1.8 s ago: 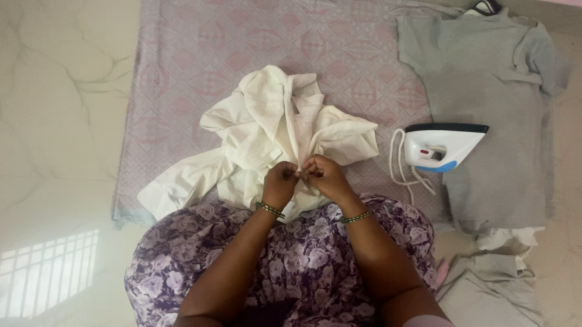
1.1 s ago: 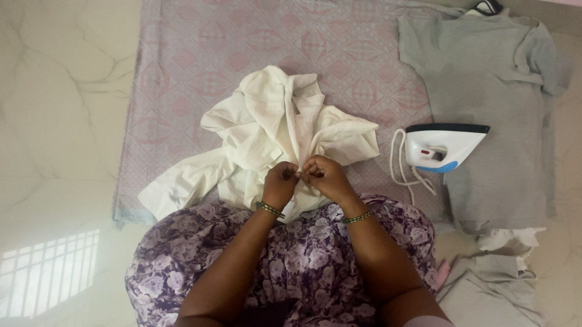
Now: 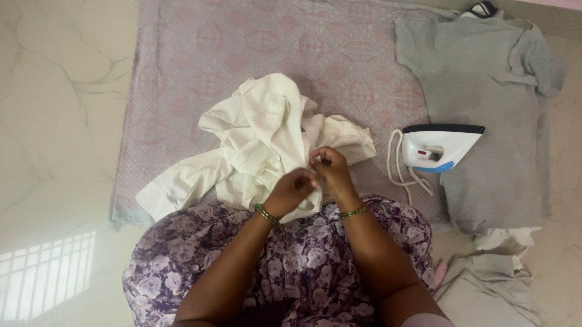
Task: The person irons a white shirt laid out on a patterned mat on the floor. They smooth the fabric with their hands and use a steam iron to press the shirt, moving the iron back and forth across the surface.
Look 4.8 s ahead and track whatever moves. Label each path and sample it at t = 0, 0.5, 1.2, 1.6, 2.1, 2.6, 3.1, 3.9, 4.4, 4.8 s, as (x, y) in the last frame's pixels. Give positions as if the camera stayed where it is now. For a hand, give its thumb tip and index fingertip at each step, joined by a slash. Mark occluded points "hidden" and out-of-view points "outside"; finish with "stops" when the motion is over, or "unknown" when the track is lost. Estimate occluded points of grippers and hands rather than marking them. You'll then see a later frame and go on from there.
left hand: (313, 187)/(314, 183) (300, 174)/(294, 175) (299, 172)/(297, 174) (298, 173)/(296, 175) (298, 175)/(294, 177) (298, 174)/(292, 177) (297, 174)/(292, 175) (296, 177)/(291, 178) (297, 175)/(290, 175) (297, 175)/(291, 173)
right hand: (311, 161)/(312, 159) (301, 168)/(303, 165) (300, 172)/(300, 169) stops

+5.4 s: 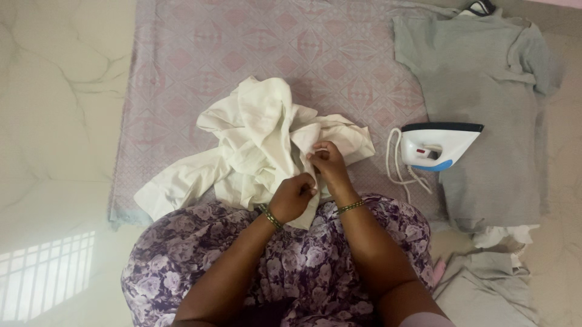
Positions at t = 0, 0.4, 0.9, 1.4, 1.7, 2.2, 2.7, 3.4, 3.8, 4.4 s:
white shirt: (267, 145) (267, 146) (276, 145) (286, 147) (285, 154) (278, 149) (278, 153) (299, 179) (270, 124) (259, 98)
left hand: (315, 191)/(312, 188) (303, 170)/(300, 170) (285, 167)/(269, 146) (284, 177)/(281, 143) (264, 166)/(269, 145) (249, 164)/(243, 131) (232, 151)/(232, 128) (221, 160)/(233, 122) (248, 70)/(227, 33) (280, 181)/(264, 150)
right hand: (308, 155)/(312, 148) (324, 158)/(322, 147) (343, 174)/(341, 162) (359, 227)/(352, 225) (368, 212)/(362, 206) (319, 164)/(315, 147) (366, 119)/(372, 114) (424, 133)/(444, 118) (351, 103)/(359, 86) (300, 164)/(311, 160)

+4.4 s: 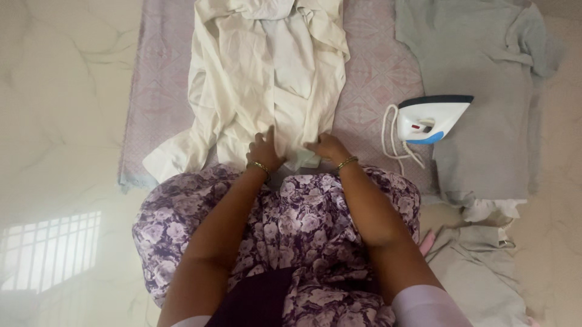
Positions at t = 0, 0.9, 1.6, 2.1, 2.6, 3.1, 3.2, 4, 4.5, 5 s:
white shirt: (266, 77) (277, 74) (286, 82) (279, 79) (280, 78) (275, 76) (274, 73) (254, 78) (265, 81) (264, 88)
left hand: (284, 161)/(269, 129) (283, 164)/(282, 135) (245, 161)/(238, 166) (229, 125)/(212, 117) (180, 108)/(153, 103) (266, 143)/(267, 136) (240, 105)/(239, 99) (193, 122)/(203, 105) (228, 146)/(243, 141) (226, 173)/(224, 173)
right hand: (303, 145)/(314, 142) (403, 106)/(395, 96) (466, 111)/(453, 93) (431, 103)/(427, 102) (456, 104)/(461, 105) (459, 116)/(478, 102) (444, 113)/(460, 102) (302, 128)/(304, 124) (403, 113)/(403, 107) (396, 141)/(397, 125)

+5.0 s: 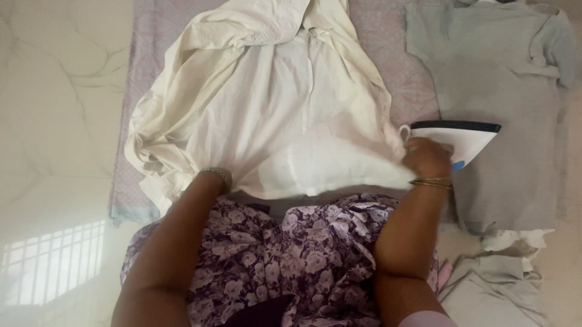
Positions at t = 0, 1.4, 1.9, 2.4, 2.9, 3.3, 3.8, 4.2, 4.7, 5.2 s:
left hand: (227, 195)/(225, 193) (284, 194)/(284, 165) (303, 196)/(304, 184) (294, 174)/(296, 166) (278, 163)/(284, 159) (276, 178)/(281, 175) (294, 180)/(289, 185) (271, 150)/(262, 130) (198, 143)/(172, 137) (232, 136)/(206, 123)
right hand: (403, 161)/(404, 145) (310, 154)/(315, 154) (330, 151)/(339, 144) (305, 167)/(304, 162) (304, 162)/(302, 146) (387, 152)/(384, 152) (338, 161)/(342, 142) (306, 144)/(309, 126) (364, 138)/(368, 144) (418, 154)/(425, 170)

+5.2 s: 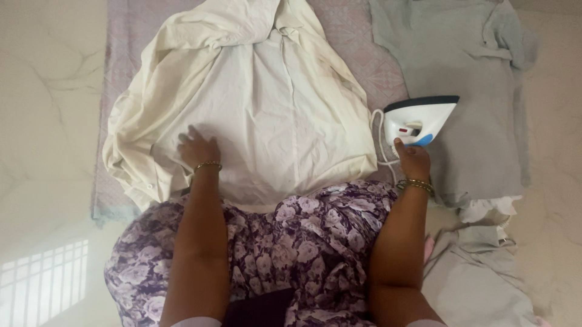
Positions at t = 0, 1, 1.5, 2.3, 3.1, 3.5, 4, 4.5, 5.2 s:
white and blue steam iron: (417, 120) (430, 108) (295, 144) (279, 152) (263, 121) (272, 137) (266, 100) (271, 143) (267, 91)
left hand: (214, 138)/(187, 126) (173, 131)/(163, 132) (279, 194)/(284, 172) (261, 179)/(240, 161) (266, 188)/(237, 158) (270, 166)/(256, 142) (271, 172)/(253, 143) stops
right hand: (396, 143)/(404, 158) (437, 119)/(450, 120) (299, 135)/(307, 124) (287, 160)/(278, 131) (276, 124)/(266, 97) (282, 141)/(272, 117) (273, 102)/(266, 77) (283, 149)/(272, 125) (275, 99)/(268, 67)

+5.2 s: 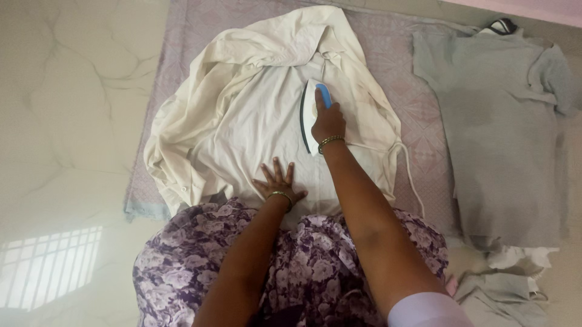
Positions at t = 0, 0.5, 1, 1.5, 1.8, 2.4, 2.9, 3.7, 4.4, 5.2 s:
white and blue steam iron: (317, 114) (318, 163) (317, 123) (322, 135) (346, 153) (345, 115) (339, 164) (337, 115) (334, 160) (332, 123)
left hand: (307, 193)/(291, 162) (309, 195)/(292, 159) (306, 209)/(292, 161) (306, 207)/(292, 159) (307, 208)/(292, 159) (306, 209)/(293, 160) (308, 207)/(293, 158) (307, 208)/(294, 159) (302, 211)/(289, 167) (302, 210)/(289, 165)
right hand: (321, 120)/(318, 90) (325, 171)/(317, 144) (322, 130)/(319, 99) (326, 143)/(327, 110) (350, 162)/(354, 131) (345, 125)/(350, 90) (344, 175)/(343, 143) (338, 124)/(342, 89) (338, 170)/(336, 139) (332, 135)/(334, 99)

